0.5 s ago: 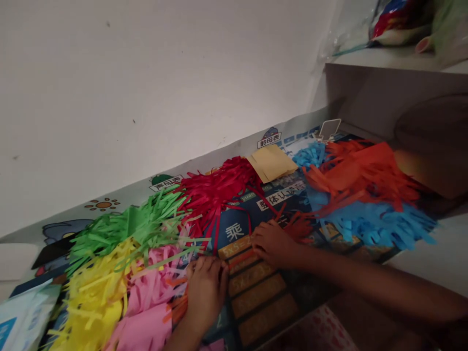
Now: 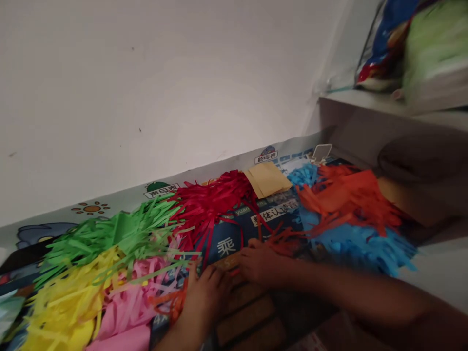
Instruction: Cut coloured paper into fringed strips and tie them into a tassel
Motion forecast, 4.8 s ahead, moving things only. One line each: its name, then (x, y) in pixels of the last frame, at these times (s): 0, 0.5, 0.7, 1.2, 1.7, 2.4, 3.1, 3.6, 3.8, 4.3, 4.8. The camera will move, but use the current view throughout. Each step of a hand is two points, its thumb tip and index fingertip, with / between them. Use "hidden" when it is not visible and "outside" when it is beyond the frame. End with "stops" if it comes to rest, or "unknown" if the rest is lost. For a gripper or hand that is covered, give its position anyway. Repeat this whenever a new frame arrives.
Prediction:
orange fringed paper strip: (235, 273) (242, 340) outside (234, 349) (229, 317) (234, 337) (235, 345) (235, 340) (235, 344) outside outside
right hand: (243, 271)/(246, 273) (249, 348)/(250, 350) (250, 326)/(256, 333) (262, 248)/(261, 253) (274, 202)/(277, 201) (273, 196)/(276, 193) (239, 305)/(240, 301) (243, 316)/(243, 313) (242, 328)/(242, 315) (243, 348)/outside outside

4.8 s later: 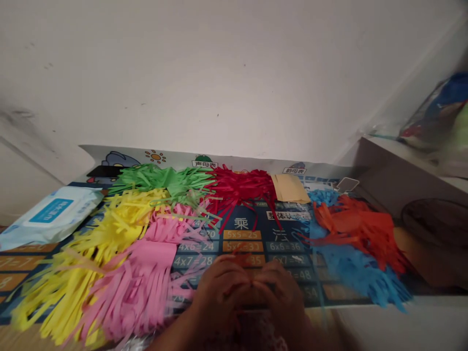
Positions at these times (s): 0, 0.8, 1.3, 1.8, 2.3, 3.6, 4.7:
orange fringed paper strip: (241, 279) (244, 266) (244, 261) (240, 267) (243, 268) (254, 290) (264, 290)
left hand: (249, 283)/(251, 285) (251, 276)/(254, 278) (252, 272)/(256, 273) (256, 286)/(259, 288) (256, 283)/(255, 284) (269, 297)/(266, 303) (269, 290)/(266, 293)
right hand: (256, 279)/(254, 286) (258, 274)/(259, 283) (259, 268)/(260, 275) (264, 283)/(263, 292) (262, 276)/(261, 284) (274, 298)/(270, 299) (274, 288)/(272, 291)

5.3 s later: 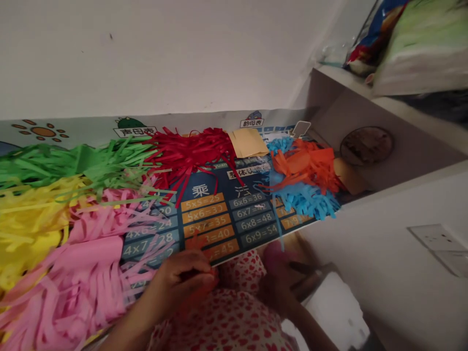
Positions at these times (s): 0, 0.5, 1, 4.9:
orange fringed paper strip: (199, 278) (206, 269) (217, 278) (237, 197)
thin white tie string: hidden (314, 272) (321, 248) hidden
left hand: (210, 275)/(209, 282) (248, 286)/(246, 294) (249, 284)/(241, 279) (90, 211)/(103, 199)
right hand: (264, 292)/(266, 297) (346, 263)/(342, 263) (370, 238)/(367, 243) (227, 190)/(227, 180)

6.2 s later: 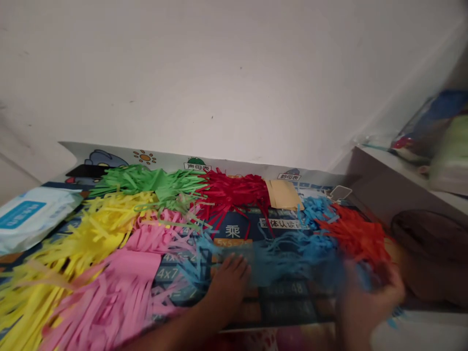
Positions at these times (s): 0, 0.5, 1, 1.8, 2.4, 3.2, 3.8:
blue fringed paper sheet: (256, 261) (235, 271) (241, 265) (249, 261) (244, 259) (240, 255) (244, 255)
left hand: (248, 281)/(251, 268) (187, 262)/(203, 246) (226, 266)/(225, 272) (230, 260)/(232, 259) (233, 271)/(230, 267) (228, 252)/(225, 258) (231, 261)/(232, 259)
right hand: (328, 257)/(319, 241) (256, 283)/(244, 282) (255, 265)/(254, 272) (265, 252)/(265, 248) (264, 271)/(253, 261) (255, 251)/(258, 256) (255, 259)/(253, 256)

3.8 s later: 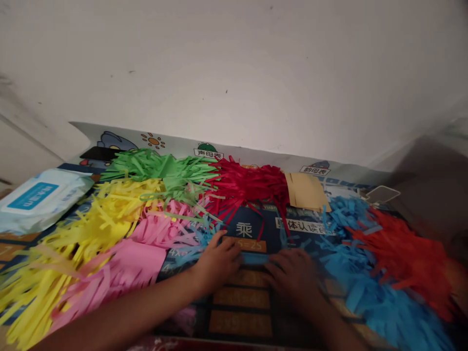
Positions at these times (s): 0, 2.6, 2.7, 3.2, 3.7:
blue fringed paper sheet: (254, 258) (251, 264) (253, 261) (254, 258) (256, 247)
left hand: (239, 263)/(241, 261) (235, 273)/(236, 267) (237, 268)/(238, 266) (240, 255)/(238, 255) (249, 257)/(248, 260)
right hand: (266, 265)/(264, 261) (273, 265)/(269, 265) (276, 262)/(272, 265) (270, 257)/(268, 257) (261, 255)/(263, 259)

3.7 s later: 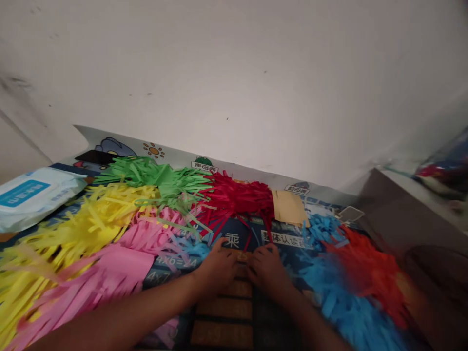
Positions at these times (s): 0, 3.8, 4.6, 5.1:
blue fringed paper sheet: (244, 259) hidden (240, 297) (239, 307)
left hand: (237, 269)/(235, 273) (194, 301)/(195, 310) (236, 291)/(242, 300) (239, 300)/(245, 311)
right hand: (248, 267)/(249, 271) (236, 300)/(239, 296) (246, 296)/(245, 294) (247, 304)/(246, 305)

